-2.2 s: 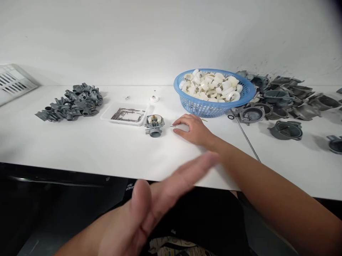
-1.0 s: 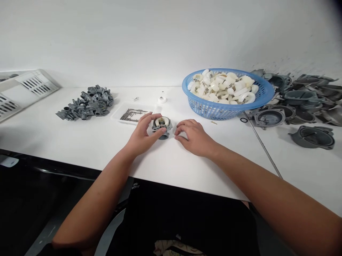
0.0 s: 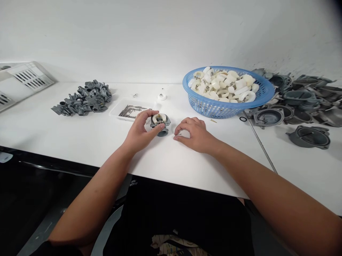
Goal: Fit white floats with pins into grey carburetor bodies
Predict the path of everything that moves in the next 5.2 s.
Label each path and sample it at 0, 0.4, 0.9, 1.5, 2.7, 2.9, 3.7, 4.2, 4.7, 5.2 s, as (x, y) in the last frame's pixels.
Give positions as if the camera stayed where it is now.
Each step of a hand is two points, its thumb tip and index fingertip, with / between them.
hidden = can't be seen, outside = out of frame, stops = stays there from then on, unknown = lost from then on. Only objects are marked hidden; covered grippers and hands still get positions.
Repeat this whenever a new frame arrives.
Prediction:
grey carburetor body with white float: (160, 124) (161, 124) (161, 124) (161, 124) (161, 121) (162, 122) (175, 117) stops
thin metal float pin: (178, 136) (179, 136) (180, 136) (181, 131) (180, 126) (179, 128) (186, 116) stops
left hand: (163, 125)/(158, 114) (164, 125)/(159, 113) (163, 125)/(158, 114) (163, 124)/(158, 114) (164, 122)/(162, 115) (166, 122)/(165, 116) (181, 120)/(178, 108) (180, 119)/(179, 108) (181, 119)/(182, 108) (181, 120)/(181, 105)
right hand: (175, 137)/(176, 136) (178, 137)/(179, 140) (180, 136)/(182, 139) (185, 129)/(184, 132) (182, 126)/(182, 126) (182, 127)/(182, 126) (188, 117)/(184, 118) (187, 119)/(185, 117) (187, 119)/(186, 114) (187, 118)/(186, 114)

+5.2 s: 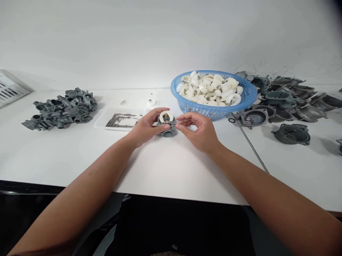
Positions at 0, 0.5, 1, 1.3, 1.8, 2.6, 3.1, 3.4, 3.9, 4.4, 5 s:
right hand: (177, 125)/(176, 120) (178, 124)/(176, 119) (178, 123)/(184, 123) (177, 124)/(184, 124) (176, 125)/(181, 124) (177, 125)/(188, 125) (177, 124)/(188, 125) (176, 125)/(186, 125) (176, 125)/(183, 126) stops

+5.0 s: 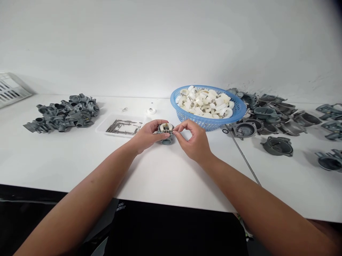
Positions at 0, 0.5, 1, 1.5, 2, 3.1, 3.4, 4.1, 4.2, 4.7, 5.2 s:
right hand: (177, 132)/(180, 134) (177, 132)/(180, 135) (177, 132)/(175, 135) (176, 133)/(178, 133) (175, 134)/(178, 128) (176, 133)/(176, 131) (176, 132)/(173, 131) (176, 133)/(176, 129) (176, 133)/(179, 124) (170, 139)/(179, 119) (166, 144)/(175, 120)

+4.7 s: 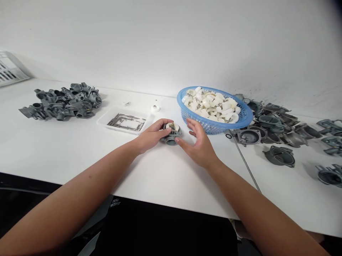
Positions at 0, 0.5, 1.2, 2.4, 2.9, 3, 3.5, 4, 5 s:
grey carburetor body with white float: (172, 132) (171, 133) (174, 135) (180, 136) stops
left hand: (172, 128)/(174, 124) (174, 127)/(174, 124) (177, 138)/(179, 127) (178, 137)/(171, 125) (182, 138)/(174, 133) (181, 138)/(174, 133) (181, 137)/(175, 133) (181, 139)/(175, 134) (181, 139)/(171, 130)
right hand: (175, 139)/(185, 119) (170, 144)/(180, 120) (169, 148)/(177, 126) (170, 146)/(181, 131) (171, 145)/(183, 132) (171, 145)/(183, 132) (171, 145)/(183, 133) (173, 145)/(183, 132) (173, 143)/(185, 129)

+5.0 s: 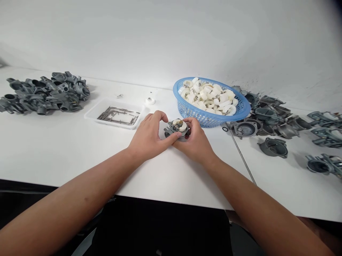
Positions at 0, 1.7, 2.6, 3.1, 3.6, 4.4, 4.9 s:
grey carburetor body with white float: (178, 129) hidden outside outside outside hidden hidden
left hand: (178, 133)/(167, 123) (163, 119)/(159, 120) (166, 124)/(161, 125) (166, 126)/(162, 124) (160, 121)/(160, 117) (162, 117)/(155, 105) (57, 83)/(41, 77)

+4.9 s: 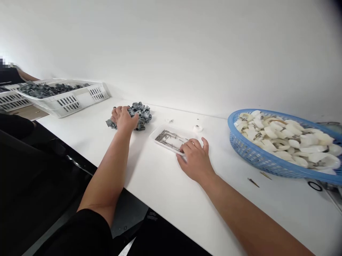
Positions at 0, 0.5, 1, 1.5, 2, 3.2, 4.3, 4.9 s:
bare grey carburetor body: hidden (135, 119) (141, 112) (182, 127) (195, 141) (214, 162) stops
clear plastic tray of pins: (172, 141) (172, 141) (172, 141) (172, 141) (172, 141) (172, 141) (180, 146) (180, 138)
left hand: (138, 113)/(130, 108) (144, 122)/(135, 117) (146, 114)/(142, 107) (183, 134)/(184, 128) (196, 146)/(195, 145) (182, 139)/(177, 138) (179, 161)/(178, 144) (181, 150)/(174, 141)
right hand: (178, 152)/(179, 153) (184, 154)/(177, 154) (178, 157)/(176, 151) (178, 151)/(190, 133) (182, 151)/(201, 133) (206, 172)/(219, 152) (263, 137)/(264, 146) (251, 147)/(262, 157)

